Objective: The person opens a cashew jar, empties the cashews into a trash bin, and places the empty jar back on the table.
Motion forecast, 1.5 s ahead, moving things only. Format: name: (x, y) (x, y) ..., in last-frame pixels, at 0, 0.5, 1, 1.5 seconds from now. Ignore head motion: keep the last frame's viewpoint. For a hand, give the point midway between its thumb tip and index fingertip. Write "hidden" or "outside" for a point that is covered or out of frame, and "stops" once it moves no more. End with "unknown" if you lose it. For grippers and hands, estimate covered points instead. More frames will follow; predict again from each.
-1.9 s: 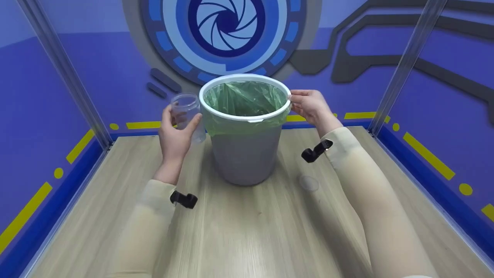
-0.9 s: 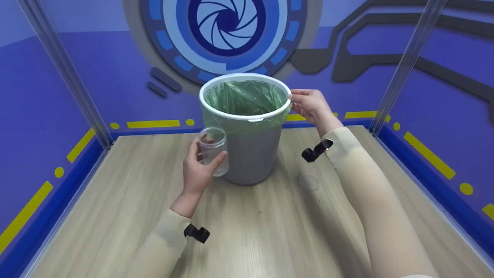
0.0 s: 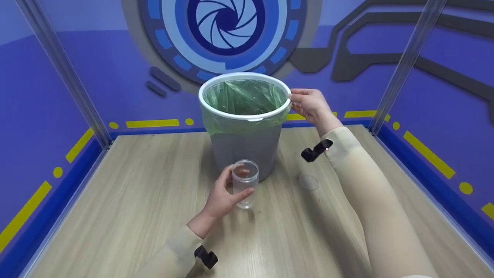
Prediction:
clear plastic jar: (245, 184) (254, 199) (256, 209) (257, 211)
left hand: (251, 180) (261, 198) (262, 209) (263, 211)

